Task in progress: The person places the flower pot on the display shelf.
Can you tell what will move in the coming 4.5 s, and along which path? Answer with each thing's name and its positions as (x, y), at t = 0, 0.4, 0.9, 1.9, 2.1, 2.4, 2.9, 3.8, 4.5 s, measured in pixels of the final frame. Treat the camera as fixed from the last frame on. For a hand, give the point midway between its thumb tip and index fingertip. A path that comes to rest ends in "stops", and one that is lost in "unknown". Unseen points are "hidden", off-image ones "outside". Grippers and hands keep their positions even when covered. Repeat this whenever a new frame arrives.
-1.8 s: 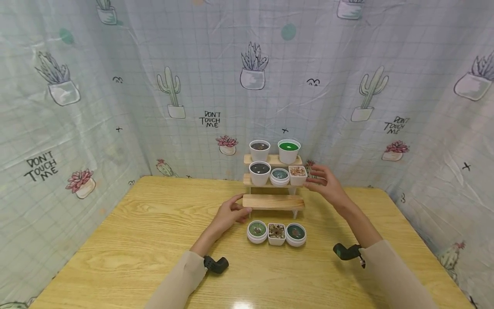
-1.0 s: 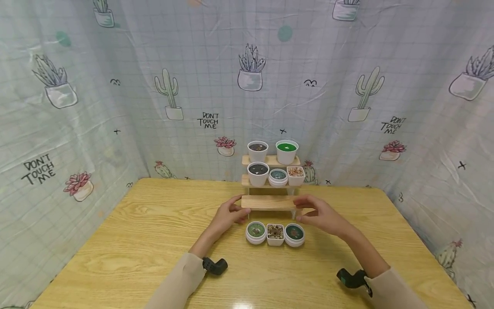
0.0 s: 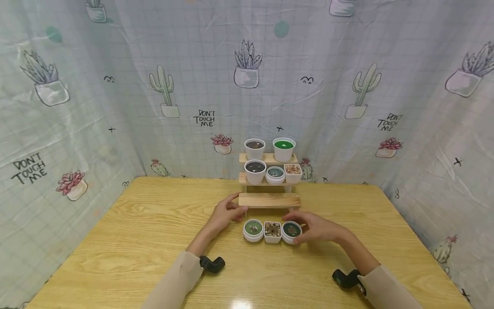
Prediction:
round white pot with dark teal filling: (292, 232) (292, 232) (292, 232) (292, 231) (292, 231) (292, 231) (293, 228) (288, 217) (280, 207)
right hand: (286, 232) (286, 234) (286, 234) (287, 232) (286, 232) (287, 232) (288, 229) (283, 217) (276, 207)

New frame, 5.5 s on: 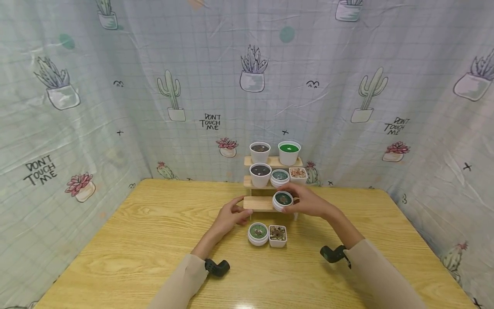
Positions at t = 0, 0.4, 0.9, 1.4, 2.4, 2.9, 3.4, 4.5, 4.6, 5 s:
round white pot with dark teal filling: (283, 201) (278, 203) (268, 202) (260, 200) (257, 199) stops
right hand: (278, 201) (274, 203) (263, 202) (255, 199) (251, 198) (252, 198) (260, 200) (274, 222) (274, 223) (275, 227)

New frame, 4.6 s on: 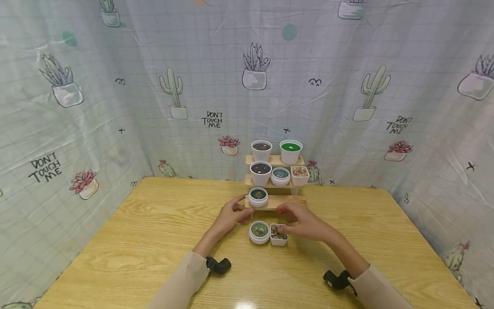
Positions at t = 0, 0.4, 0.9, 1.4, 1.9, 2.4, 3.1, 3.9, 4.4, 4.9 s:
square white pot with brown pebbles: (279, 234) (279, 234) (279, 234) (279, 234) (279, 233) (279, 232) (281, 228) (279, 224) stops
right hand: (275, 221) (276, 226) (274, 229) (274, 234) (274, 234) (274, 232) (275, 228) (274, 224) stops

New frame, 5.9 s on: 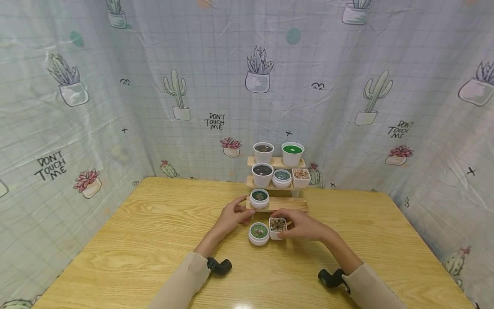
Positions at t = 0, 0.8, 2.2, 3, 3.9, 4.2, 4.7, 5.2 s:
square white pot with brown pebbles: (278, 227) (278, 228) (284, 201) (281, 201) (278, 202) (278, 201) (279, 198) (280, 197)
right hand: (273, 228) (273, 228) (278, 201) (282, 199) (281, 212) (283, 208) (285, 202) (277, 218)

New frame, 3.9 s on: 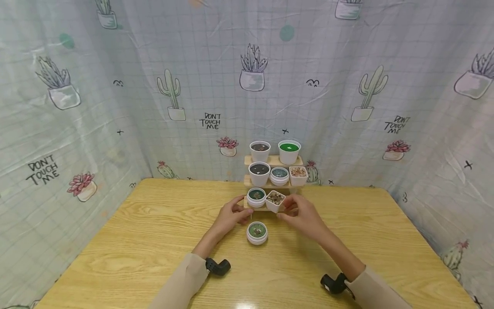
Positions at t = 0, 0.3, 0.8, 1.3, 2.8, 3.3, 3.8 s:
round white pot with light green filling: (257, 233) (257, 233) (257, 233) (257, 233) (264, 228) (275, 220) (288, 213)
right hand: (279, 211) (281, 206) (282, 201) (275, 217) (259, 229) (270, 221) (283, 213)

